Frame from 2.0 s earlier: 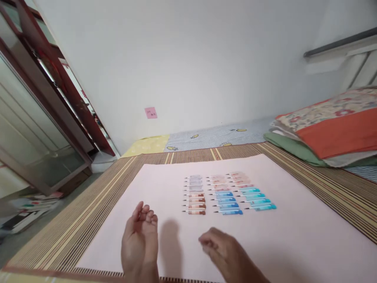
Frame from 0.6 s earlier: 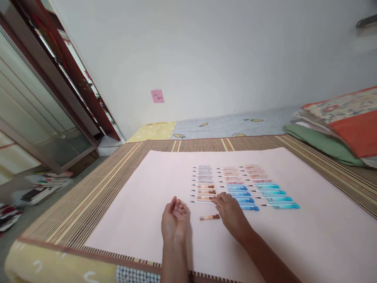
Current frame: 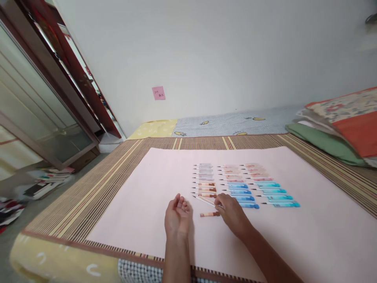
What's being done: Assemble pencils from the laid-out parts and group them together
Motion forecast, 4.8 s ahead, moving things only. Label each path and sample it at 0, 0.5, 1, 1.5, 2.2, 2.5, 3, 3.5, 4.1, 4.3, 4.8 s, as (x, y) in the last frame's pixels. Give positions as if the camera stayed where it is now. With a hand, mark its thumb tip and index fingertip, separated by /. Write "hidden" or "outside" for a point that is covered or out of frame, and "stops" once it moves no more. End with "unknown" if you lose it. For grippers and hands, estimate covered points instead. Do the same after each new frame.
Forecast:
white pencil refill with dark tip: (205, 200) (208, 205) (208, 205) (208, 205) (200, 205) (205, 207) (218, 203) (216, 202) (215, 204) stops
cream pencil front tube: (206, 196) (206, 196) (197, 199) (194, 201) (177, 197) (180, 202) (191, 211) (196, 213) stops
left hand: (179, 198)/(178, 196) (195, 192)/(194, 194) (192, 193)/(190, 199) (190, 196)/(190, 196) (170, 193)/(173, 198) (175, 190)/(178, 196) (189, 193)/(189, 204) (194, 195)/(193, 205) stops
right hand: (220, 206)/(217, 208) (217, 195)/(216, 197) (218, 195)/(215, 196) (219, 200)/(216, 204) (212, 202)/(210, 208) (217, 204)/(214, 206) (233, 205)/(230, 207) (229, 202)/(226, 206) stops

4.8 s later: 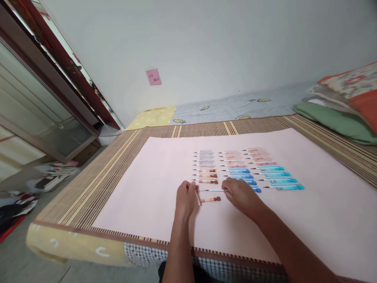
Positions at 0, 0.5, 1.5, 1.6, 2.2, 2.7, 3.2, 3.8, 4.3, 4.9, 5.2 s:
brown bear-topped pencil barrel: (211, 200) (211, 200) (211, 200) (211, 200) (211, 200) (211, 200) (211, 200) (209, 200) (222, 192) (224, 191) (228, 189)
white pencil refill with dark tip: (214, 190) (212, 192) (208, 189) (208, 189) (210, 189) (215, 184) (215, 186) (190, 177) (192, 177) stops
cream pencil front tube: (197, 197) (198, 197) (185, 181) (189, 183) (191, 182) (204, 182) (206, 184) (184, 182) stops
left hand: (196, 181)/(194, 190) (196, 180)/(195, 190) (175, 179)/(177, 180) (175, 179)/(177, 179) (181, 175)/(184, 178) (197, 179)/(199, 181) (198, 180)/(201, 181) (179, 181)/(181, 181) (181, 181)/(182, 182) stops
right hand: (229, 189)/(226, 194) (226, 191)/(222, 195) (217, 195)/(216, 195) (218, 195)/(217, 196) (222, 195)/(219, 196) (218, 185)/(218, 187) (219, 183)/(215, 184) (217, 199)/(214, 201) (227, 192)/(225, 195) (229, 189)/(232, 196) (229, 190)/(228, 193)

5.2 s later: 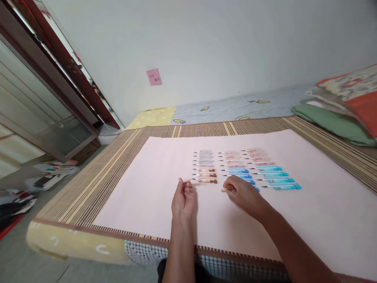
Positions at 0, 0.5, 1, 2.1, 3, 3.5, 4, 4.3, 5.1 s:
brown bear-topped pencil barrel: (227, 189) (225, 191) (228, 180) (220, 178) (227, 177) (228, 179) (232, 179) (235, 179) (235, 178)
white pencil refill with dark tip: (193, 179) (193, 180) (196, 179) (208, 180) hidden hidden hidden hidden hidden
cream pencil front tube: (186, 182) (186, 182) (189, 181) (199, 181) (204, 180) (203, 181) (206, 183) stops
left hand: (181, 180)/(183, 183) (182, 180)/(183, 182) (183, 180)/(184, 181) (190, 179)/(191, 180) (203, 181)/(199, 176) (205, 183)/(200, 177) (210, 185)/(205, 174) (206, 181)/(206, 181) (208, 182)/(207, 181)
right hand: (228, 189)/(227, 192) (222, 188)/(228, 192) (228, 175)/(229, 180) (219, 178)/(218, 176) (223, 177)/(222, 176) (222, 176)/(223, 181) (221, 177)/(223, 186) (220, 176)/(223, 188) (219, 178)/(220, 186)

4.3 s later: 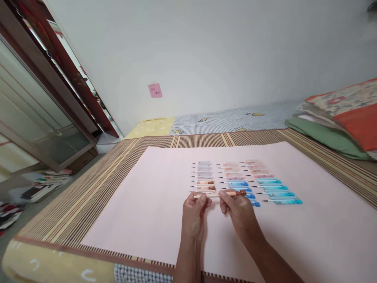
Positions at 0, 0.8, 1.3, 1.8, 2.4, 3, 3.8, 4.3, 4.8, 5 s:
brown bear-topped pencil barrel: (235, 193) (235, 192) (235, 192) (232, 193) (234, 193) (216, 196) (219, 203) (225, 207) (199, 210) (177, 222)
cream pencil front tube: (206, 196) (206, 196) (207, 197) (211, 199) (205, 197) (198, 194) (194, 195) (200, 196) (184, 197) (179, 193)
left hand: (205, 195)/(205, 195) (207, 196)/(206, 195) (210, 195)/(209, 198) (216, 199)/(213, 200) (209, 195)/(207, 201) (196, 190)/(200, 196) (195, 191)/(198, 195) (205, 194)/(204, 201) (182, 188)/(186, 198) (179, 190)/(178, 201)
right hand: (220, 189)/(222, 203) (218, 192)/(220, 200) (219, 192)/(220, 196) (222, 190)/(225, 202) (217, 192)/(218, 201) (228, 191)/(208, 192) (231, 188)/(206, 193) (233, 186)/(214, 197) (229, 186)/(212, 193) (225, 189)/(218, 193)

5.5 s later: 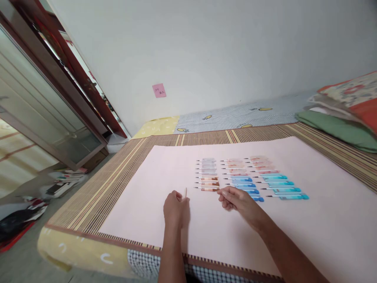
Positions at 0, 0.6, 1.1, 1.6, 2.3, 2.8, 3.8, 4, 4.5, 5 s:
brown bear-topped pencil barrel: (182, 212) (180, 213) (181, 213) (180, 217) (181, 214) (182, 214) (180, 219) (180, 219) (180, 222) hidden
left hand: (186, 198)/(182, 200) (182, 205)/(181, 206) (183, 201)/(179, 206) (175, 194)/(175, 201) (183, 204)/(181, 207) (184, 204)/(181, 207) (185, 206)/(181, 208) (184, 208)/(179, 209) (183, 209)/(180, 211) (176, 187)/(178, 190)
right hand: (221, 190)/(218, 195) (223, 189)/(221, 194) (225, 188)/(223, 193) (242, 176)/(239, 179) (263, 170)/(261, 171) (260, 170)/(258, 172) (253, 173)/(251, 174) (253, 173)/(251, 174) (248, 174)/(245, 177) (229, 189)/(224, 187)

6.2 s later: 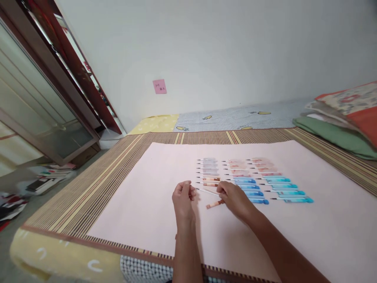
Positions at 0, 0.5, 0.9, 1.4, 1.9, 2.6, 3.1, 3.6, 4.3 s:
white pencil refill with dark tip: (208, 191) (212, 199) (212, 199) (211, 198) (231, 186) (239, 191) (244, 181) (241, 184) (238, 185)
cream pencil front tube: (210, 188) (207, 185) (190, 182) (195, 184) (198, 191) (188, 185) (210, 196) (199, 193) (203, 194)
left hand: (189, 180)/(190, 183) (201, 181)/(199, 188) (185, 184)/(187, 186) (188, 184)/(189, 185) (195, 183)/(194, 184) (193, 183)/(193, 185) (216, 203)/(214, 202) (203, 194)/(205, 195) (209, 195)/(207, 199)
right hand: (224, 194)/(220, 195) (217, 184)/(215, 184) (220, 194)/(217, 201) (222, 198)/(219, 201) (240, 185)/(240, 191) (240, 185)/(238, 189) (242, 180)/(239, 181) (241, 178)/(240, 181) (237, 179)/(236, 182)

